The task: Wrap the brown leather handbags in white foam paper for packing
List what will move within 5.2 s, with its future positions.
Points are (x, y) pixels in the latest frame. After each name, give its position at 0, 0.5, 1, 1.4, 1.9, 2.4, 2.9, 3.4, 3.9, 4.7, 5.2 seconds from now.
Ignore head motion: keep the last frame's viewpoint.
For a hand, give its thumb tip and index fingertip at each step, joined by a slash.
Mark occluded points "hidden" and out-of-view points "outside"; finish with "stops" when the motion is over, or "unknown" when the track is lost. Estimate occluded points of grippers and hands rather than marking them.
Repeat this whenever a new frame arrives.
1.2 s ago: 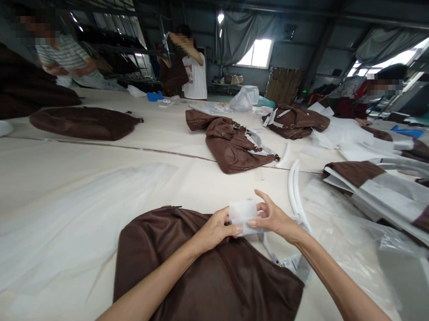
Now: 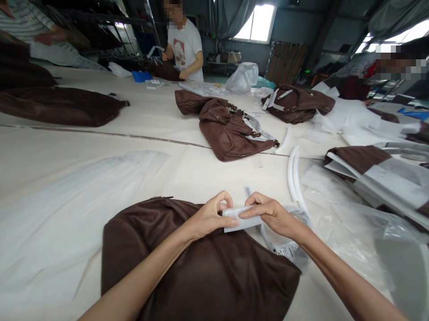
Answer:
small white foam piece: (241, 218) (237, 212) (252, 207) (252, 209) (248, 205) (249, 211) (249, 213) (245, 213) (245, 217) (251, 216) (209, 176)
piece of clear tape: hidden hidden hidden outside outside (293, 252) (250, 222) (245, 218) hidden hidden hidden
left hand: (241, 224)/(234, 211) (246, 220)/(232, 220) (265, 218)/(250, 213) (262, 221)/(248, 215) (258, 220)/(246, 212) (252, 221)/(242, 219) (249, 218)/(242, 220) (247, 214)/(241, 220) (250, 219)/(248, 210) (257, 224)/(248, 222) unknown
right hand: (250, 214)/(240, 219) (319, 266)/(304, 243) outside outside outside (301, 258)/(296, 263) (251, 220)/(254, 233) (245, 220)/(244, 222) (244, 217)/(247, 221) (284, 246)/(280, 244) unknown

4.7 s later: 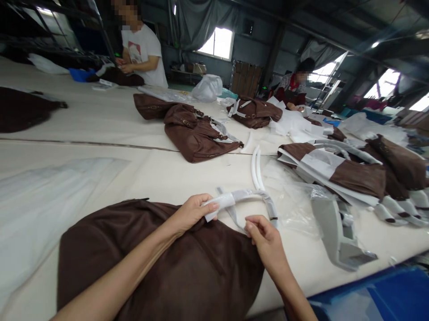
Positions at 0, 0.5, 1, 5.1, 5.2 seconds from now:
brown leather handbag: (164, 266) (164, 266) (173, 249) (190, 319) (190, 319)
small white foam piece: (219, 205) (175, 177) stops
long white foam strip: hidden hidden hidden (294, 305) outside

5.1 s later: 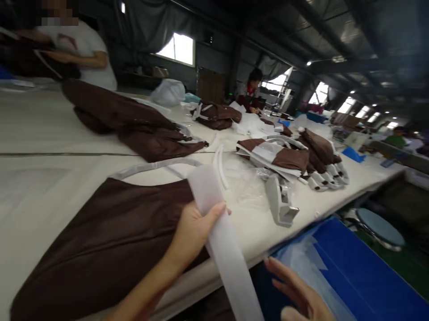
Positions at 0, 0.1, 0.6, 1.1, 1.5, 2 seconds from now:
brown leather handbag: (114, 245) (114, 245) (114, 245) (114, 245) (114, 245) (150, 229)
long white foam strip: (225, 245) (231, 256) (230, 237) (250, 237) (258, 222) (271, 240)
left hand: (225, 204)/(223, 213) (234, 217)/(230, 228) (212, 185)/(223, 196) (233, 169)/(246, 183) (223, 186)/(233, 193) (191, 227)/(190, 227)

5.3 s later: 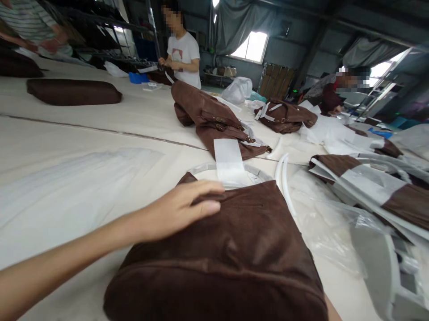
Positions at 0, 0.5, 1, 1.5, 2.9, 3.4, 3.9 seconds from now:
brown leather handbag: (221, 250) (232, 243) (233, 249) (231, 245) (237, 241) (230, 231) (234, 230)
left hand: (213, 205)/(222, 187) (218, 232)/(209, 232) (229, 239)/(222, 236) (194, 274)/(209, 223) (162, 265)/(171, 261) (156, 266)/(178, 261) (240, 243)/(241, 221)

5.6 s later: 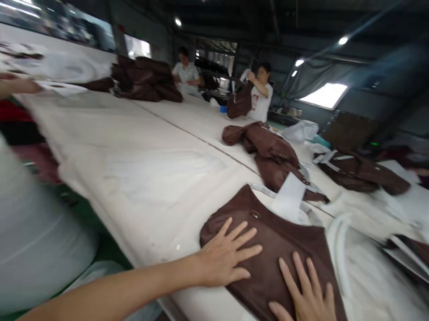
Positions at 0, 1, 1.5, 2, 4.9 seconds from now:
brown leather handbag: (271, 259) (271, 259) (271, 259) (271, 259) (264, 242)
wide white foam sheet: hidden (169, 169) (162, 153) (272, 301) outside
curved white foam tube: (332, 236) (332, 236) (332, 236) (332, 236) (370, 220)
left hand: (250, 278)/(264, 249) (160, 169)/(158, 164) (155, 153)/(151, 158) (222, 278)/(234, 287) (250, 266)/(262, 268)

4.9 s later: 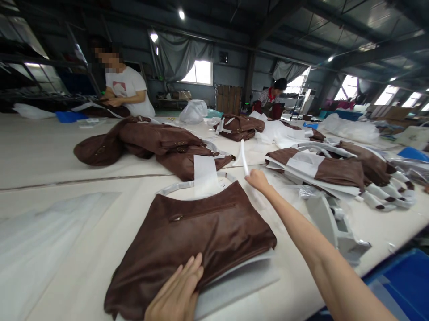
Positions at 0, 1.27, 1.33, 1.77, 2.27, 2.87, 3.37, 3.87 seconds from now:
brown leather handbag: (194, 245) (203, 231) (204, 232) (198, 245) stops
long white foam strip: (206, 175) (206, 175) (206, 175) (206, 175) (206, 175) (202, 174) (198, 173) (207, 233)
left hand: (189, 285)/(203, 269) (196, 278)/(202, 265) (194, 281)/(203, 266) (195, 292)/(209, 283) (213, 295)/(226, 264) (208, 281)/(221, 264) (212, 291)/(223, 264) (219, 297)/(223, 266)

